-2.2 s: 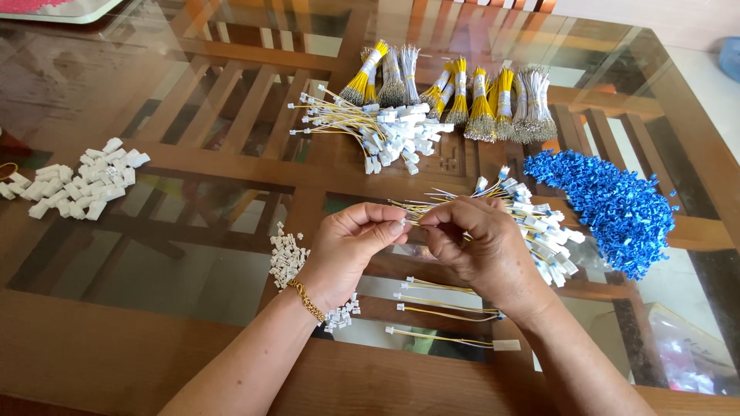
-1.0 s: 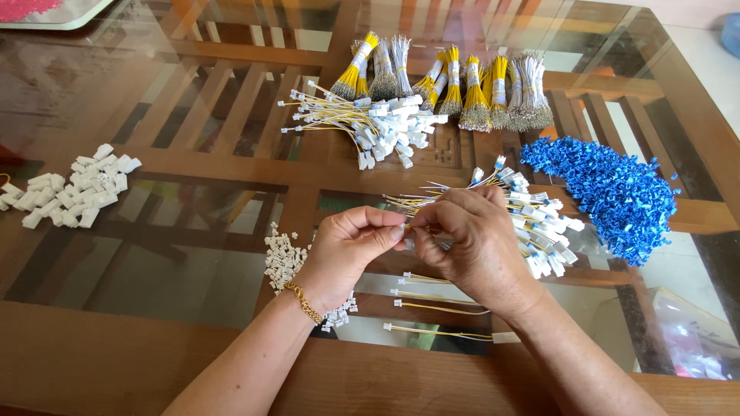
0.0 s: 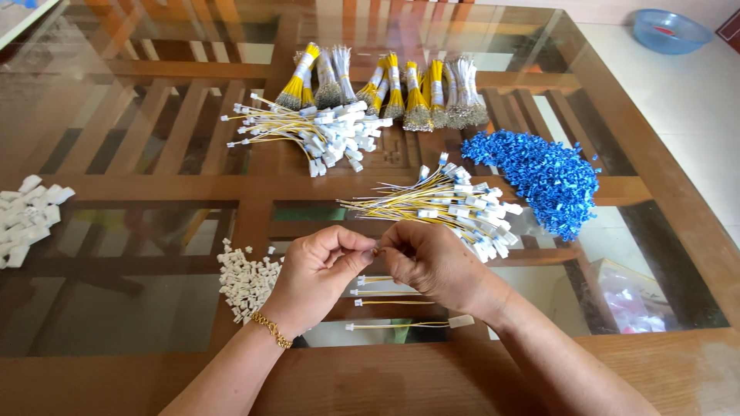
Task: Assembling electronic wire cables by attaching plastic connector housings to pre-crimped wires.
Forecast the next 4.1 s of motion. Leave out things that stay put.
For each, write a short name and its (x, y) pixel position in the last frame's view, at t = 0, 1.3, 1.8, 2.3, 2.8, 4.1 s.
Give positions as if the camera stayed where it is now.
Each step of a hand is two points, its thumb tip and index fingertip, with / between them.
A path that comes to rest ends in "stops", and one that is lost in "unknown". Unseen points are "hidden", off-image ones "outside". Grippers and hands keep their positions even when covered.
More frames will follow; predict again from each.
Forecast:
yellow and white wire cable with white plug: (382, 251) (432, 293) (432, 293) (432, 293) hidden hidden
yellow and white wire cable with white plug: hidden (420, 186) (413, 212) (368, 224) (364, 228) (361, 229)
left hand: (369, 254)/(372, 247) (408, 212)/(391, 159) (360, 237)/(366, 229) (359, 237)/(362, 227) (353, 235)/(356, 225) (350, 234)/(353, 227)
right hand: (384, 259)/(384, 263) (427, 181)/(414, 165) (458, 215)/(452, 195) (373, 239)/(371, 232) (365, 231)/(363, 239) (371, 240)/(370, 239)

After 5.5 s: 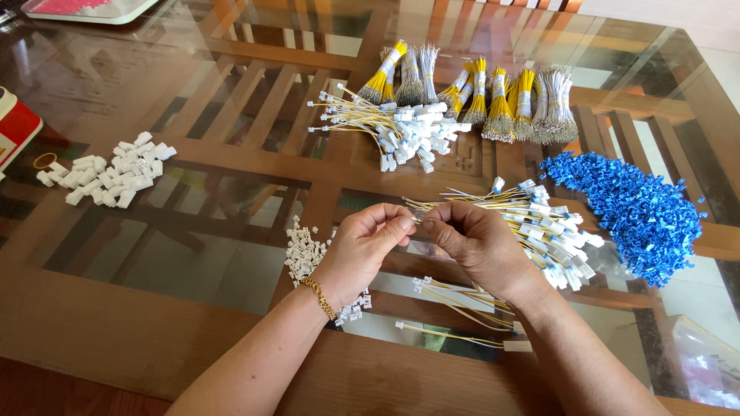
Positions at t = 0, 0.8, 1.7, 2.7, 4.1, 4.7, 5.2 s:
small white connector housing: hidden hidden (362, 213) (411, 224) (415, 228) stops
left hand: (409, 218)/(416, 221) (348, 182)/(352, 183) (355, 225)/(355, 217) (404, 226)/(410, 214) (409, 229)/(415, 217) stops

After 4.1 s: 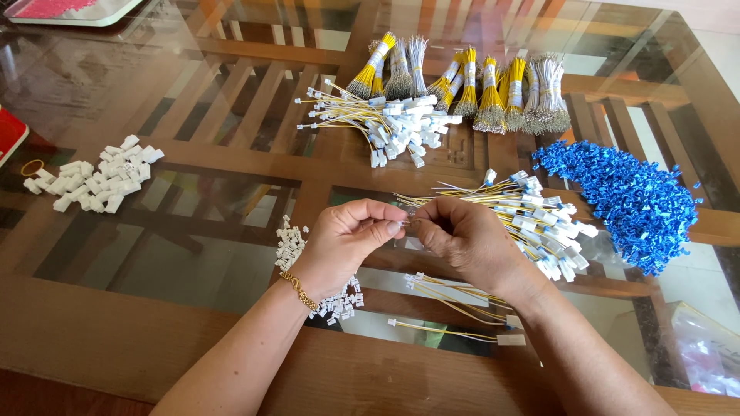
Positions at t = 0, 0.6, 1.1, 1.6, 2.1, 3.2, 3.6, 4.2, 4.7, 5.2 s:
yellow and white wire cable with white plug: (414, 222) (408, 223) (410, 221) (409, 219) (406, 225) (462, 288) (462, 288) hidden hidden hidden
yellow and white wire cable with white plug: hidden hidden hidden hidden hidden (474, 183) (465, 141) (461, 206) (434, 218) (410, 219)
left hand: (396, 225)/(402, 213) (394, 223)/(399, 213) (397, 227)/(401, 215) (398, 225)/(402, 214) (399, 228)/(402, 219) (396, 249)/(400, 236) (410, 216)/(398, 162) (412, 233)/(421, 225) (397, 221)/(402, 227) (389, 218)/(398, 214)
right hand: (418, 235)/(416, 237) (417, 236)/(415, 237) (414, 232)/(418, 233) (419, 229)/(417, 234) (411, 229)/(411, 237) (489, 172)/(485, 171) (517, 134)/(514, 116) (507, 202)/(507, 183) (436, 225)/(424, 212) (416, 228)/(413, 228)

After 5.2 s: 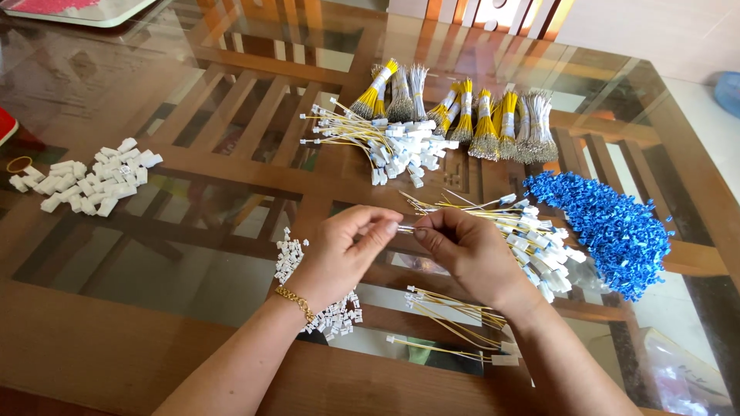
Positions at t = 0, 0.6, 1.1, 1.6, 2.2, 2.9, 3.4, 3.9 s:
small white connector housing: hidden hidden hidden hidden (356, 215) (397, 228) stops
left hand: (395, 228)/(403, 225) (392, 233)/(394, 229) (395, 230)/(394, 231) (313, 223)/(313, 215) (350, 220)/(353, 214) (391, 221)/(399, 217) (395, 228)/(401, 222) (394, 230)/(401, 226)

